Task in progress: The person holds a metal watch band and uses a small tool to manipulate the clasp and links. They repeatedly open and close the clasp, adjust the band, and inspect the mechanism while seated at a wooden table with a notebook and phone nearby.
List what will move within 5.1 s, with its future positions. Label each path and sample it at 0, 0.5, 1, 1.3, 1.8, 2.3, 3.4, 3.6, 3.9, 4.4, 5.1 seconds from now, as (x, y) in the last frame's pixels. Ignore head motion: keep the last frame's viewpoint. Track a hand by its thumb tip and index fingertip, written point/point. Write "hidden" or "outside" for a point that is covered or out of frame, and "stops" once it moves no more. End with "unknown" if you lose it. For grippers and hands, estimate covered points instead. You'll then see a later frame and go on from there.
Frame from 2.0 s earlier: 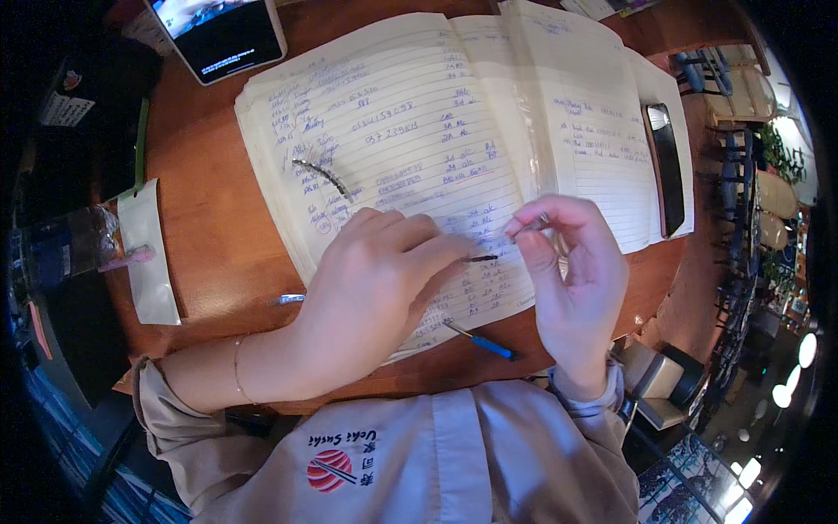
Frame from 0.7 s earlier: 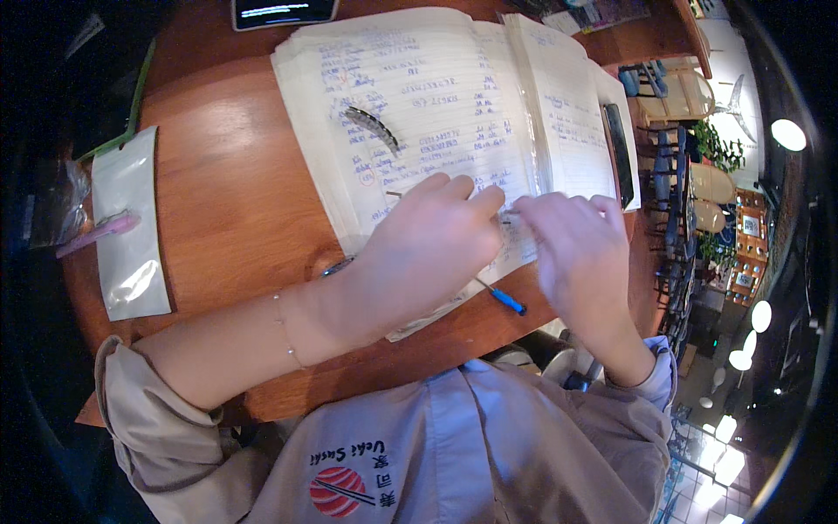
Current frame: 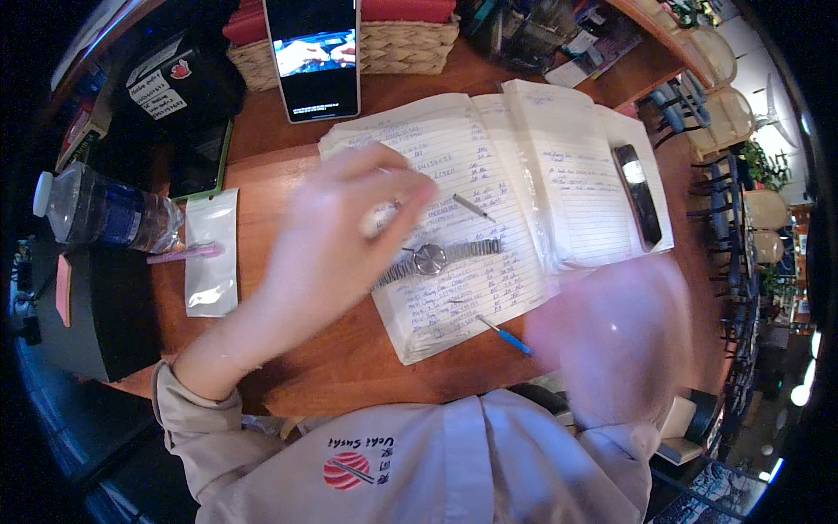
silver metal wristwatch: (429, 258) (429, 258) (421, 268) (431, 250) (446, 253) (456, 238) (462, 244) (465, 248) (464, 250) (461, 259) (459, 262)
left hand: (419, 201)/(416, 189) (326, 299)/(317, 268) (347, 308)/(337, 288) (354, 285)/(361, 265) (399, 248)/(402, 219) (434, 243)/(435, 214) (440, 258)/(434, 227) (439, 256)/(433, 225) (437, 247)/(430, 218) (432, 236)/(422, 209) (434, 238)/(426, 214)
right hand: (556, 284)/(569, 246) (521, 277)/(520, 251) (474, 262)/(485, 244) (487, 257)/(492, 245) (472, 243)/(462, 219) (467, 223)/(454, 208) (458, 230)/(451, 219) (463, 236)/(448, 219) (470, 241)/(457, 213) (467, 235)/(463, 222) unknown

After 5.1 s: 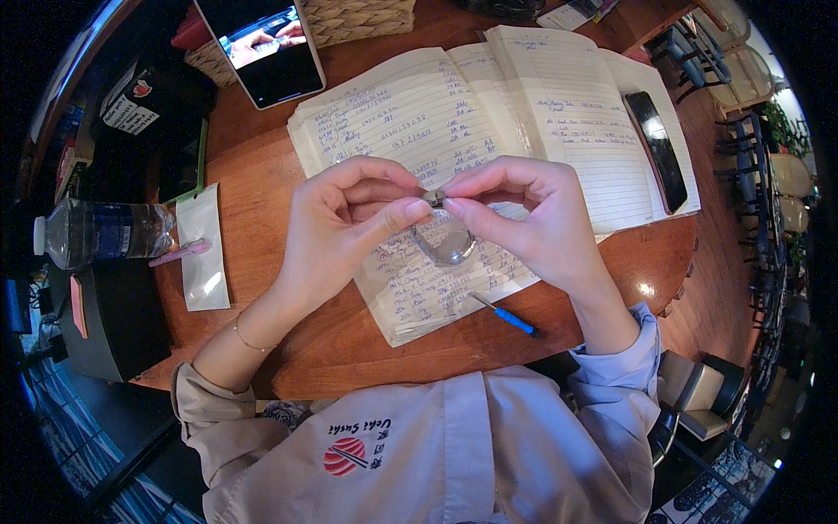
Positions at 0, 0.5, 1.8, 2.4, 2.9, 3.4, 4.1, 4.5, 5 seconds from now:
silver metal wristwatch: (445, 236) (442, 242) (440, 244) (452, 285) (446, 289) (454, 276) (423, 256) (418, 231) (435, 248)
left hand: (419, 209)/(411, 183) (423, 206)/(408, 184) (410, 229)/(413, 208) (412, 270)/(426, 241) (418, 285)/(419, 234) (404, 279)/(409, 220) (412, 238)/(426, 200) (410, 233)/(383, 196) (413, 249)/(374, 206)

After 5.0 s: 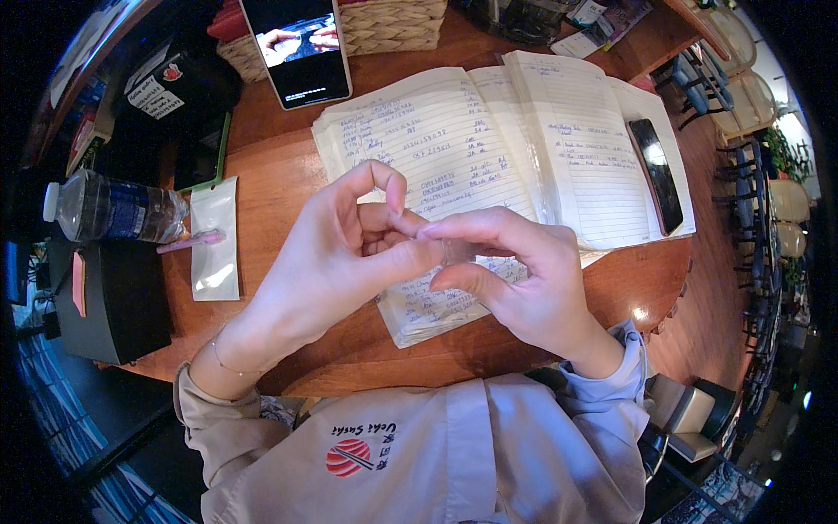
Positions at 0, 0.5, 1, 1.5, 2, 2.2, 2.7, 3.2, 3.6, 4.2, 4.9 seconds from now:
silver metal wristwatch: (454, 252) (453, 257) (436, 266) (446, 250) (461, 256) (459, 255) (432, 264) (461, 238) (510, 201) (453, 258) (403, 256)
left hand: (435, 250)/(400, 209) (436, 256)/(403, 215) (444, 275)/(406, 221) (444, 267)/(420, 230) (455, 266)/(448, 286) (447, 264)/(446, 280) (451, 275)/(459, 271) (432, 200)/(435, 270) (460, 192)/(482, 251) (306, 118)/(383, 170) (379, 166)/(406, 212)
right hand: (435, 285)/(435, 230) (440, 287)/(441, 237) (437, 297)/(447, 255) (456, 268)/(459, 230) (455, 276)/(456, 233) (455, 279)/(455, 238) (465, 285)/(460, 242) (505, 243)/(511, 195) (483, 263)/(485, 180) (523, 257)/(511, 225) (458, 247)/(463, 227)

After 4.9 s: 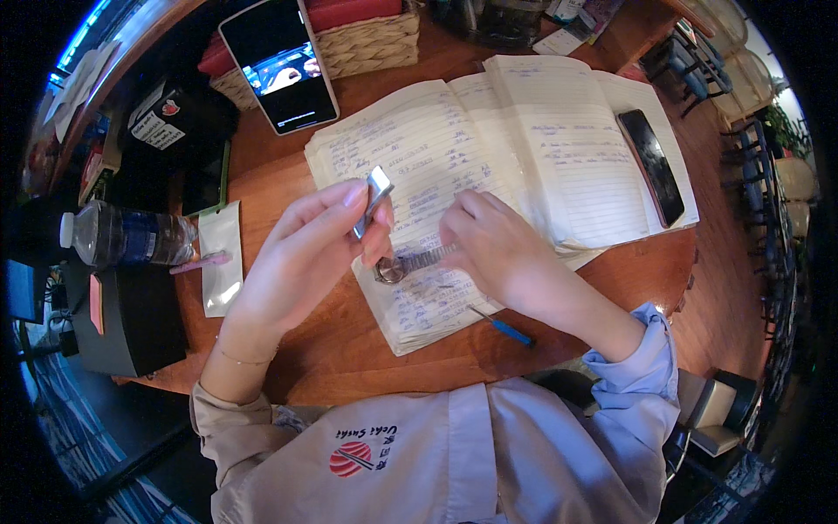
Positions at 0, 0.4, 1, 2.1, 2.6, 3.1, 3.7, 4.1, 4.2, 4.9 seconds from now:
silver metal wristwatch: (390, 269) (414, 254) (407, 269) (419, 287) (421, 296) (421, 303) (421, 307) (421, 312) (421, 311) (415, 281)
left hand: (353, 188)/(382, 228) (375, 237)/(395, 259) (378, 241)/(389, 270) (390, 247)/(414, 267) (382, 260)/(411, 284) (382, 266)/(414, 293) (383, 270)/(413, 300) (387, 275)/(413, 304) (388, 276)/(412, 305) (359, 253)/(378, 285)
right hand: (449, 257)/(452, 236) (454, 261)/(442, 243) (419, 259)/(417, 246) (411, 241)/(409, 248) (428, 274)/(414, 255) (428, 280)/(422, 265) (433, 284)/(422, 274) (432, 289)/(421, 278) (432, 290)/(421, 280) (467, 260)/(466, 236)

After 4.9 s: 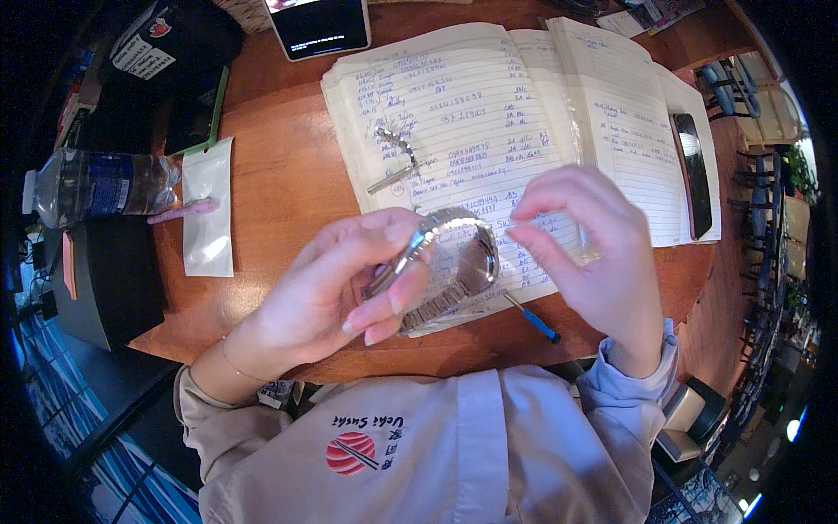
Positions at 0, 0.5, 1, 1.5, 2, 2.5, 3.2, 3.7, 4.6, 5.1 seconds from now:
silver metal wristwatch: (465, 266) (423, 203) (458, 260) (442, 276) (441, 283) (441, 288) (434, 270) (438, 241) (475, 250) (485, 265)
tiny metal watch band pin: hidden hidden (485, 245) (449, 257) (450, 259) hidden hidden (442, 265) hidden hidden
left hand: (395, 221)/(415, 265) (326, 172)/(359, 197) (389, 213)/(410, 256) (398, 236)/(431, 264) (399, 243)/(438, 273) (405, 242)/(440, 275) (401, 243)/(439, 268) (403, 240)/(436, 251) (445, 271)/(456, 265) (450, 321)/(451, 318)
right hand: (517, 243)/(524, 215) (488, 270)/(488, 261) (513, 249)/(521, 232) (462, 262)/(470, 252) (464, 267)/(473, 256) (453, 275)/(462, 259) (469, 295)/(458, 274) (474, 291)/(466, 264) (489, 217)/(490, 208) (557, 198)/(546, 208)

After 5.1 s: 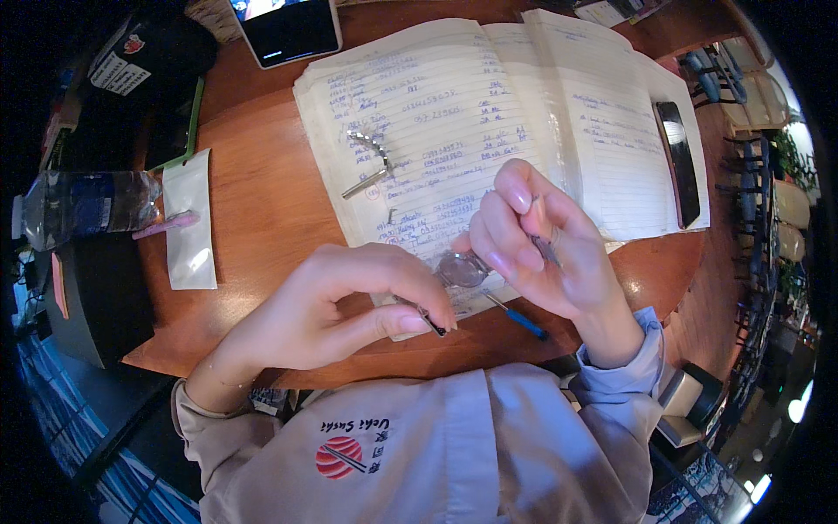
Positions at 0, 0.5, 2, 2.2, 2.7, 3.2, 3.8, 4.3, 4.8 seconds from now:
silver metal wristwatch: (462, 269) (470, 253) (504, 263) (507, 262) (476, 253) (470, 262) (465, 273) (465, 267) (462, 266)
left hand: (429, 327)/(432, 323) (415, 343)/(420, 342) (429, 289)/(462, 259) (467, 274)/(511, 241) (473, 233)/(482, 208) (475, 230)/(484, 209) (478, 245)/(485, 224) (480, 260)/(483, 237) (484, 237)/(492, 216)
right hand: (535, 197)/(525, 207) (530, 230)/(539, 193) (509, 211)/(489, 206) (511, 204)/(494, 201) (536, 232)/(549, 218) (532, 228)/(539, 218) (513, 240)/(528, 221) (509, 252)/(522, 229) (542, 216)/(553, 203)

